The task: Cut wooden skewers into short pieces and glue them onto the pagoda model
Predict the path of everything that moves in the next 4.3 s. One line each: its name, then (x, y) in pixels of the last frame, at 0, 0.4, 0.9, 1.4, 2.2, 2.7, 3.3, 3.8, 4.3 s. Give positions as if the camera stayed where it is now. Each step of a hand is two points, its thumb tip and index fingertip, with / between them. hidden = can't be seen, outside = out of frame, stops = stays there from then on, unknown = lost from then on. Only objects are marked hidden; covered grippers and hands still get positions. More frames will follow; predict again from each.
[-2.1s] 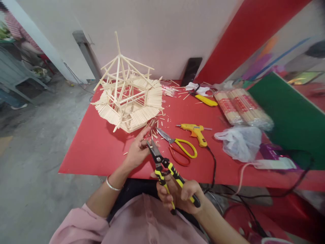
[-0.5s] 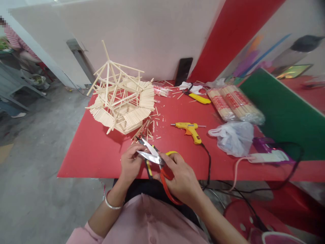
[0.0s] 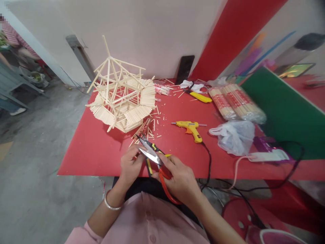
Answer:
red and yellow scissors: (161, 165) (162, 167) (162, 165) (163, 166) (184, 154) (182, 159) stops
yellow hot glue gun: (191, 127) (191, 127) (191, 127) (191, 127) (191, 127) (190, 127) (206, 122) (176, 122) (172, 120)
short wooden skewer piece: (141, 152) (144, 154) (141, 152) (141, 152) (141, 152) (129, 136) (123, 122) (125, 122) (126, 121)
left hand: (144, 151)/(147, 153) (145, 152)/(148, 155) (141, 153)/(147, 156) (142, 152)/(147, 155) (142, 147)/(142, 150) (134, 140)/(133, 139) (128, 123)/(128, 128) (126, 120)/(128, 125) (128, 119)/(128, 126)
right hand: (156, 169)/(157, 153) (156, 173)/(158, 156) (156, 172)/(157, 154) (159, 171)/(158, 153) (183, 159)/(186, 149) (194, 138)/(199, 131) (198, 136)/(203, 133) (175, 134)/(180, 134) (168, 133)/(174, 134)

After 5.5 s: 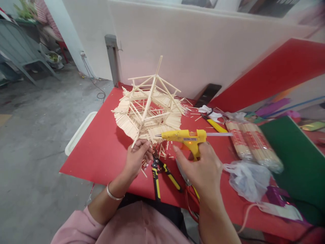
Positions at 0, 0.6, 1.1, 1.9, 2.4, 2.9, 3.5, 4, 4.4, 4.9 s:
yellow hot glue gun: (189, 138) (213, 161) stops
thin wooden skewer: hidden hidden hidden hidden (145, 167) (152, 156) (154, 157) (156, 156) (155, 155) (161, 169)
left hand: (151, 141)/(149, 146) (164, 160)/(163, 164) (168, 156)/(165, 156) (139, 163)/(137, 164) (144, 169)/(143, 173) (156, 158)/(151, 158) (155, 148)/(153, 152) (156, 146)/(154, 149) (156, 146)/(155, 148) (164, 168)/(162, 170)
right hand: (177, 146)/(191, 155) (211, 168)/(213, 170) (210, 171)/(210, 162) (153, 187)/(162, 166) (162, 182)/(168, 164) (155, 175)/(149, 177) (157, 172)/(155, 179) (159, 170)/(157, 178) (159, 171)/(157, 179) (189, 191)/(188, 183)

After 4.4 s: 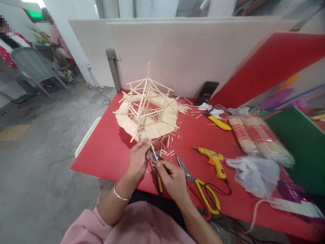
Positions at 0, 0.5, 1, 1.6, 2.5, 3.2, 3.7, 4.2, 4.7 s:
black and yellow wire cutters: (159, 166) (159, 166) (164, 165) (178, 194) (171, 188) (172, 190) (170, 191) (175, 195) (181, 189)
thin wooden skewer: (153, 150) (159, 161) (151, 163) (158, 163) (164, 169) (168, 172) (167, 172) (165, 169) hidden
left hand: (153, 140)/(153, 143) (161, 160)/(160, 163) (152, 166)/(151, 171) (158, 167)/(156, 171) (159, 171)/(162, 176) (165, 177)/(161, 183) (167, 177)/(160, 181) (164, 174)/(161, 179) (158, 160)/(158, 153)
right hand: (157, 163)/(156, 171) (189, 184)/(189, 178) (163, 180)/(168, 161) (174, 215)/(168, 180) (176, 207)/(172, 175) (177, 211)/(170, 180) (174, 211)/(168, 178) (179, 229)/(166, 194) (199, 226)/(171, 198)

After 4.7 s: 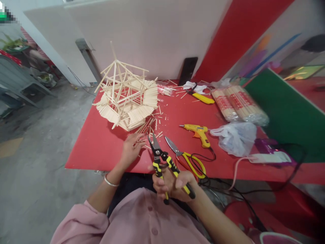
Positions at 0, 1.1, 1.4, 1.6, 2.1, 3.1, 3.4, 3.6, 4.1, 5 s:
black and yellow wire cutters: (164, 161) (153, 148) stops
red and yellow scissors: (183, 157) (181, 157) (181, 156) (183, 156) (165, 161) (160, 166) (165, 165) (163, 167) (161, 167) (160, 169)
thin wooden skewer: hidden (141, 146) (143, 146) (144, 147) (143, 148) (139, 149) (142, 151) (142, 152) (140, 155) (140, 156)
left hand: (145, 142)/(144, 136) (142, 144)/(143, 143) (146, 148)/(145, 144) (145, 148)/(145, 148) (146, 148)/(146, 150) (143, 150)/(139, 150) (142, 149)/(141, 146) (146, 155)/(141, 155) (147, 154)/(145, 152) (144, 156)/(149, 158)
right hand: (181, 188)/(156, 171) (186, 166)/(186, 155) (187, 168)/(186, 153) (186, 165)/(186, 148) (161, 168)/(161, 150) (154, 174)/(156, 155) (158, 172)/(160, 154) (155, 173)/(158, 154) (156, 175)/(159, 155) (153, 176)/(156, 158)

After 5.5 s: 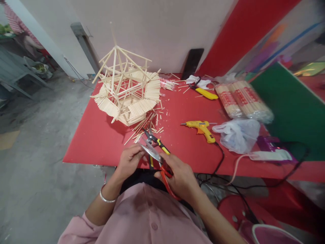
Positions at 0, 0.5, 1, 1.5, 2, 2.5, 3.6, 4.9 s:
red and yellow scissors: (162, 165) (161, 165) (174, 156) (181, 148) stops
yellow hot glue gun: (202, 127) (202, 127) (202, 127) (200, 126) (219, 122) (171, 108) (137, 94) (135, 95)
thin wooden skewer: (143, 150) (140, 151) (144, 149) (139, 143) (135, 140) (128, 138) (126, 113) (125, 113)
left hand: (146, 150)/(149, 156) (145, 151)/(148, 156) (147, 149)/(148, 151) (140, 140)/(141, 141) (134, 136)/(132, 138) (126, 130)/(127, 137) (127, 113)/(130, 120) (127, 113)/(129, 119)
right hand: (155, 170)/(158, 154) (153, 171)/(157, 154) (168, 158)/(172, 146) (200, 137)/(201, 134) (212, 134)/(214, 135) (173, 127)/(183, 129) (150, 106)/(154, 102) (152, 105)/(152, 100)

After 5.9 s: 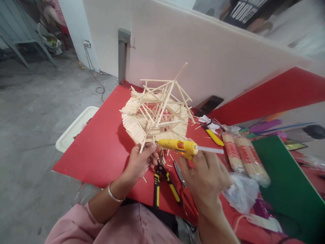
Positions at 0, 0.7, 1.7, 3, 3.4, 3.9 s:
yellow hot glue gun: (183, 147) (196, 152) (196, 157) (184, 139) stops
right hand: (185, 151)/(190, 150) (193, 157)/(202, 161) (193, 162)/(202, 170) (185, 147)/(189, 141) (185, 145)/(189, 142) (186, 145)/(190, 144)

